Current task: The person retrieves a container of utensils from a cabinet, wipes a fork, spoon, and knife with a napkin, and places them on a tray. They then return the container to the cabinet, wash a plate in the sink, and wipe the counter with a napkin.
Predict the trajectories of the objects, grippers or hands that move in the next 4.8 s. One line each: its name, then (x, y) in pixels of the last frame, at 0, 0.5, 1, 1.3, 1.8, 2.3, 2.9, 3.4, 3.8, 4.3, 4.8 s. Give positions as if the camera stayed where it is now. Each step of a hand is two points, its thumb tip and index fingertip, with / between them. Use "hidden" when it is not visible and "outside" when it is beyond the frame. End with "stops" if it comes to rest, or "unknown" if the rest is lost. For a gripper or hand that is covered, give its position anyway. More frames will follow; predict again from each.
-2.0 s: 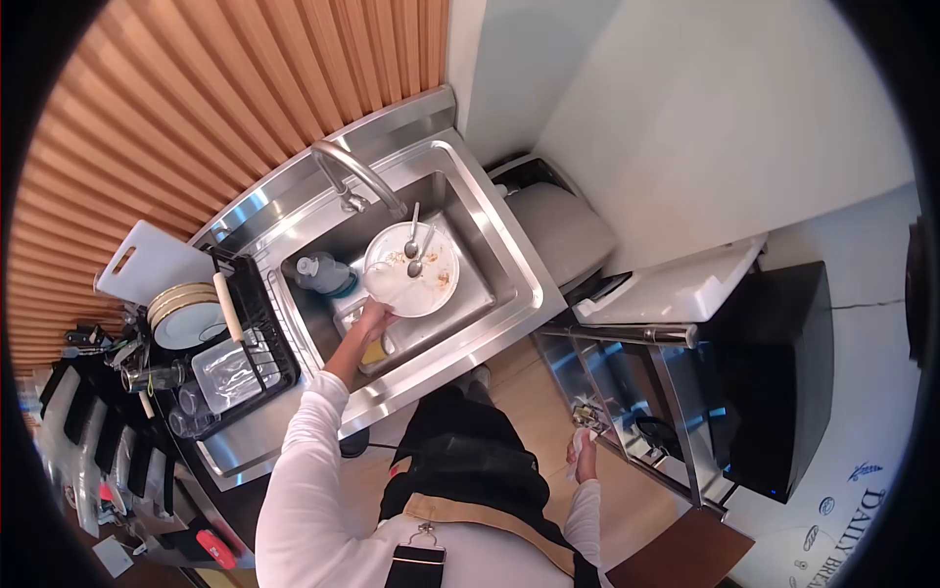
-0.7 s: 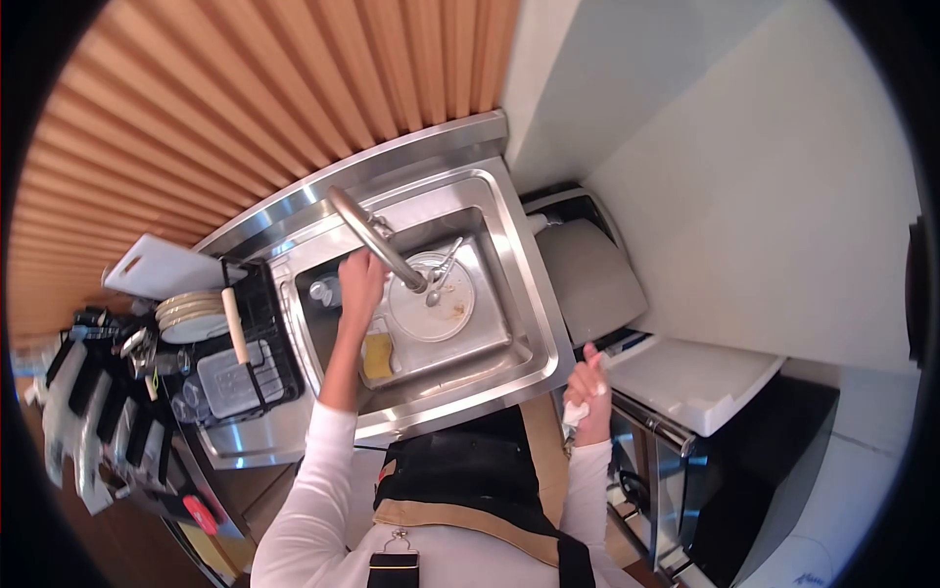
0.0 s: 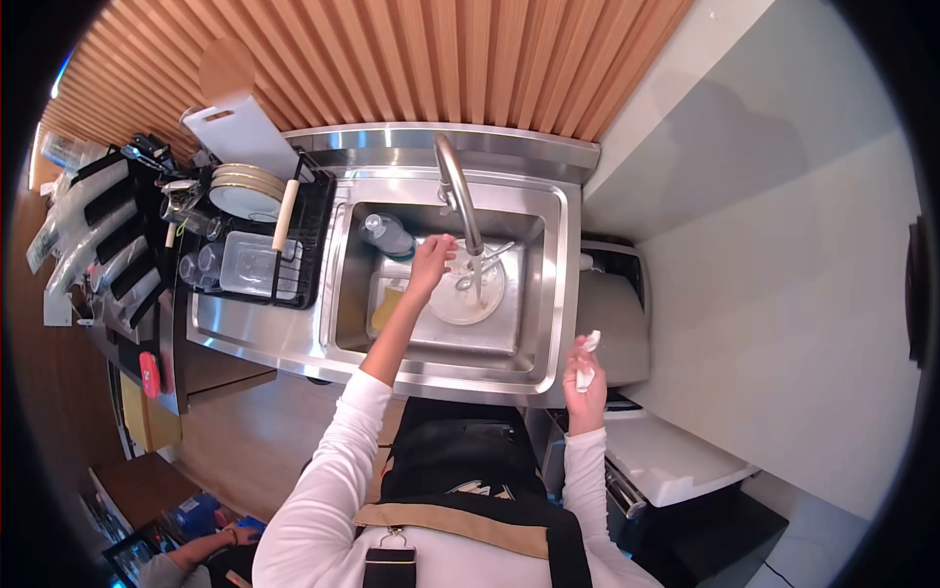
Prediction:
white paper napkin: (586, 365) (608, 377) (475, 375) (258, 457) (181, 491) (203, 585) outside outside (178, 574) (133, 504) (92, 407)
left hand: (442, 227)/(449, 237) (445, 212)/(442, 221) (411, 362)/(407, 336) (277, 474)/(264, 460) (184, 499)/(179, 487) outside outside outside (179, 575)/(177, 572) (132, 505)/(131, 500) (92, 409)/(91, 404)
right hand: (588, 352)/(590, 337) (614, 355)/(606, 371) (472, 350)/(462, 347) (264, 447)/(259, 457) (185, 469)/(190, 462) (203, 581)/(200, 579) outside (191, 587)/(188, 586) (174, 570)/(171, 569) (133, 503)/(131, 497) (101, 435)/(100, 429)

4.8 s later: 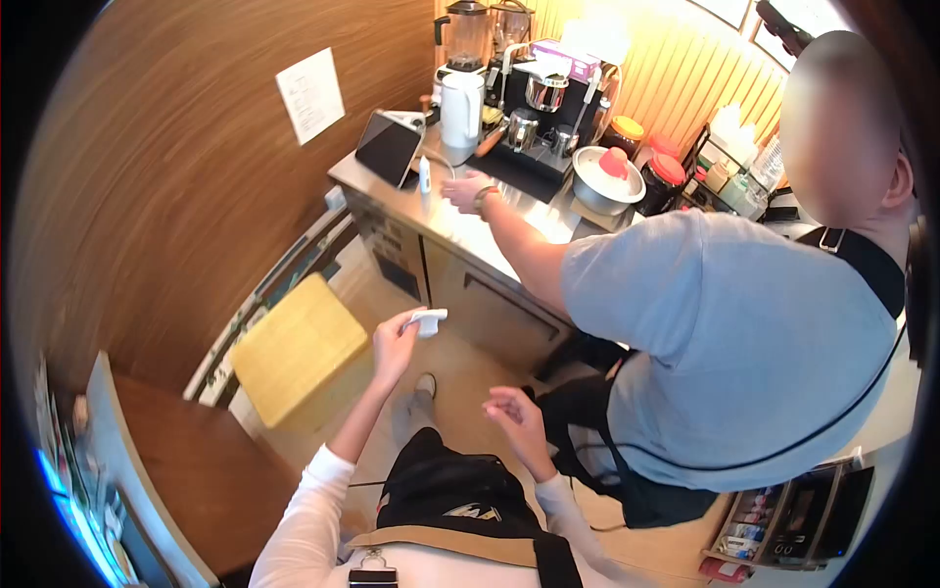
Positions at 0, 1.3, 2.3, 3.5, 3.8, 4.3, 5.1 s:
white paper napkin: (427, 320) (560, 278) (583, 305) (739, 365) (739, 353) (732, 361) (734, 358)
left hand: (422, 324)/(428, 312) (562, 307)/(569, 284) (563, 321)/(583, 313) (739, 394)/(740, 367) (738, 372)/(739, 357) (730, 363)/(730, 362) (732, 361)/(729, 361)
right hand: (490, 411)/(492, 393) (547, 424)/(553, 419) (591, 425)/(593, 422) (759, 476)/(756, 475) (771, 469)/(768, 468) (785, 479)/(782, 477) (785, 473)/(782, 470)

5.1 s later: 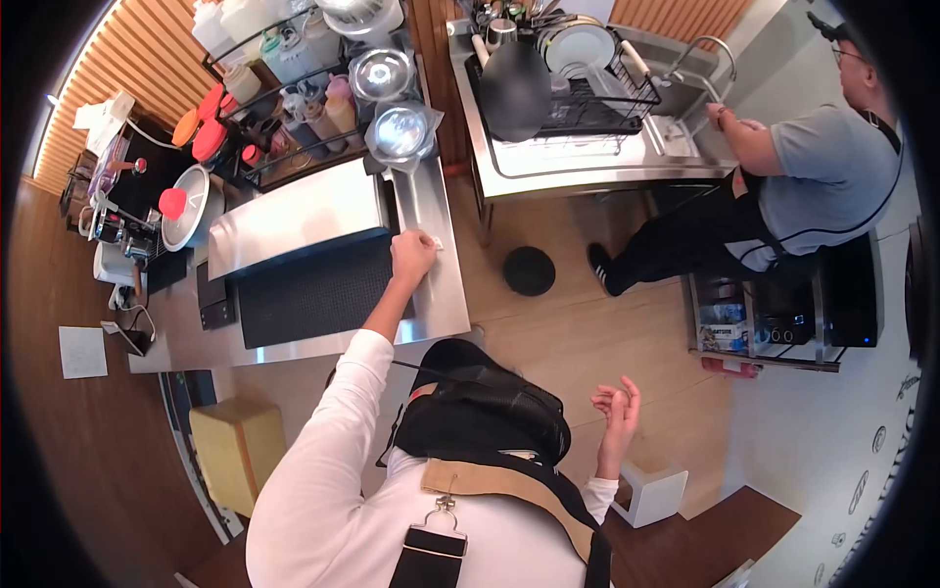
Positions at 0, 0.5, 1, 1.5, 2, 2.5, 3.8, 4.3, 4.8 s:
white paper napkin: (433, 243) (443, 265) (449, 290) (455, 254) (192, 354) (172, 345) hidden outside outside
left hand: (428, 251)/(428, 252) (445, 271)/(442, 271) (448, 284)/(445, 285) (452, 262)/(454, 265) (201, 356)/(204, 356) (171, 346)/(175, 348) unknown
right hand: (619, 392)/(621, 377) (616, 387)/(617, 371) (609, 393)/(608, 378) (514, 350)/(516, 330) (313, 386)/(321, 369) (255, 363)/(262, 351) unknown

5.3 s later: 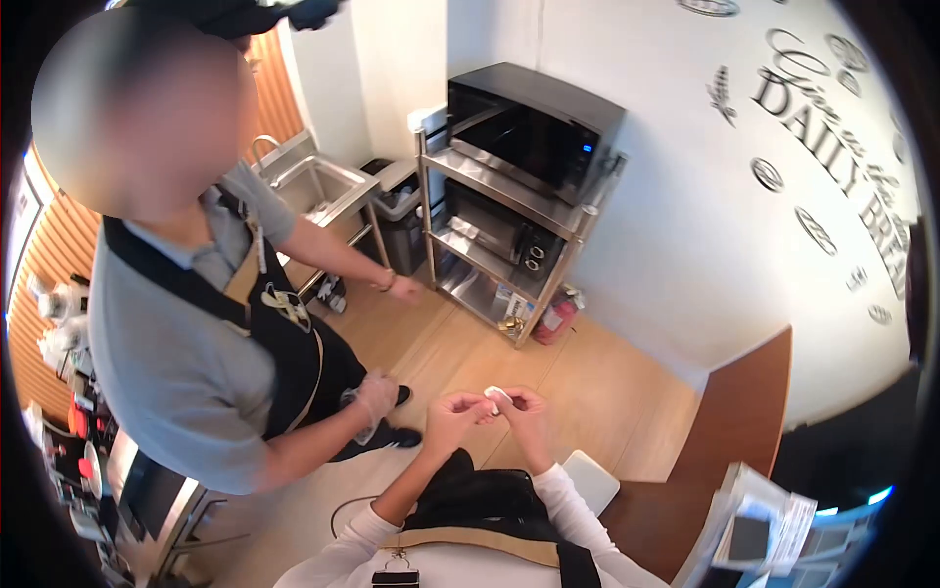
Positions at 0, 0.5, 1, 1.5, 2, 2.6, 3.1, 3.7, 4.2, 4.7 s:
white paper napkin: (495, 398) (537, 307) (561, 298) (559, 292) (557, 286) hidden hidden hidden hidden hidden
left hand: (489, 406)/(489, 398) (535, 296)/(527, 290) (564, 299)/(558, 291) (538, 313)/(537, 304) (561, 283)/(557, 280) unknown
right hand: (497, 397)/(494, 390) (538, 305)/(530, 306) (562, 300)/(559, 300) (559, 282)/(548, 273) (782, 144)/(790, 142) unknown

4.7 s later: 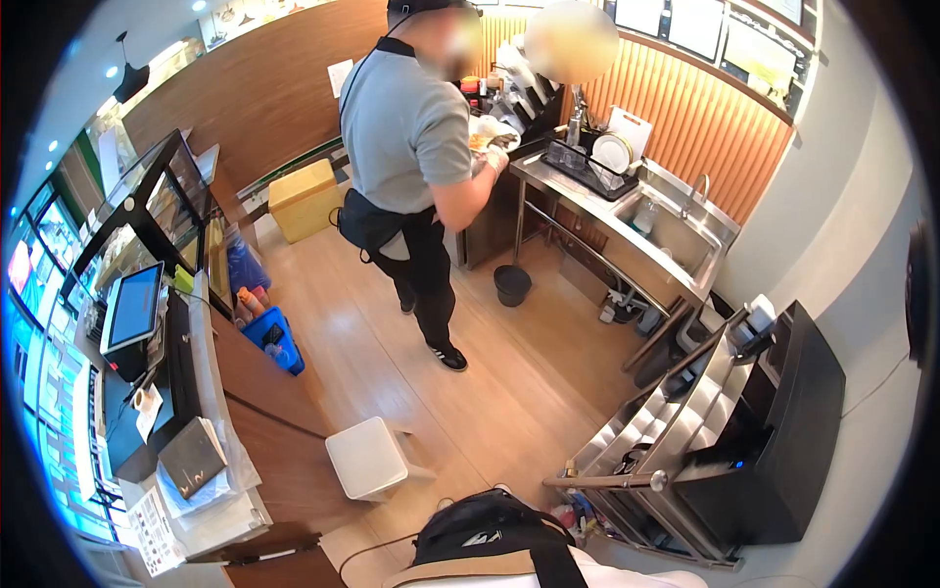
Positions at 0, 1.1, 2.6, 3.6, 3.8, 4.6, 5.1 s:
left hand: (418, 484)/(422, 481) (443, 239)/(443, 239) (403, 268)/(401, 269) (438, 442)/(435, 445) (448, 443)/(445, 446) (362, 342)/(358, 342) (422, 356)/(446, 326)
right hand: (548, 512)/(547, 511) (551, 405)/(553, 409) (583, 394)/(588, 394) (574, 384)/(577, 388) (571, 373)/(572, 378) (534, 313)/(524, 311) (536, 316)/(512, 300)

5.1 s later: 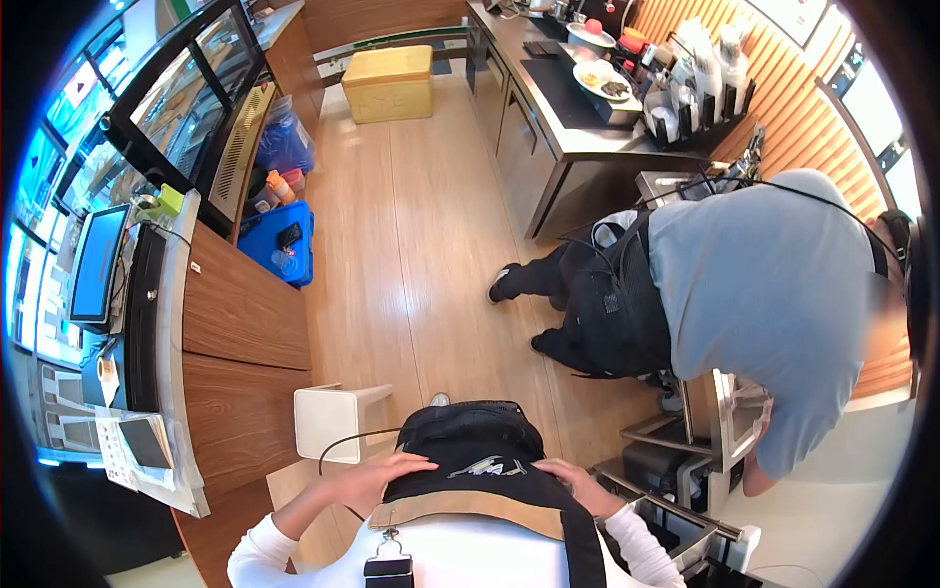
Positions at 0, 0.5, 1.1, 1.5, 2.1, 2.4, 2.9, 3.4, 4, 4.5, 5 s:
left hand: (387, 489)/(432, 469) (388, 474)/(389, 471) (426, 463)/(418, 460) (462, 462)/(459, 455) (550, 397)/(549, 396) (590, 300)/(589, 298) (622, 235)/(620, 232) (646, 233)/(643, 229) stops
right hand: (542, 509)/(531, 466) (545, 469)/(537, 460) (525, 469)/(524, 458) (554, 478)/(552, 459) (624, 425)/(620, 415) (652, 339)/(646, 328) (682, 247)/(676, 237) (697, 234)/(689, 222) stops

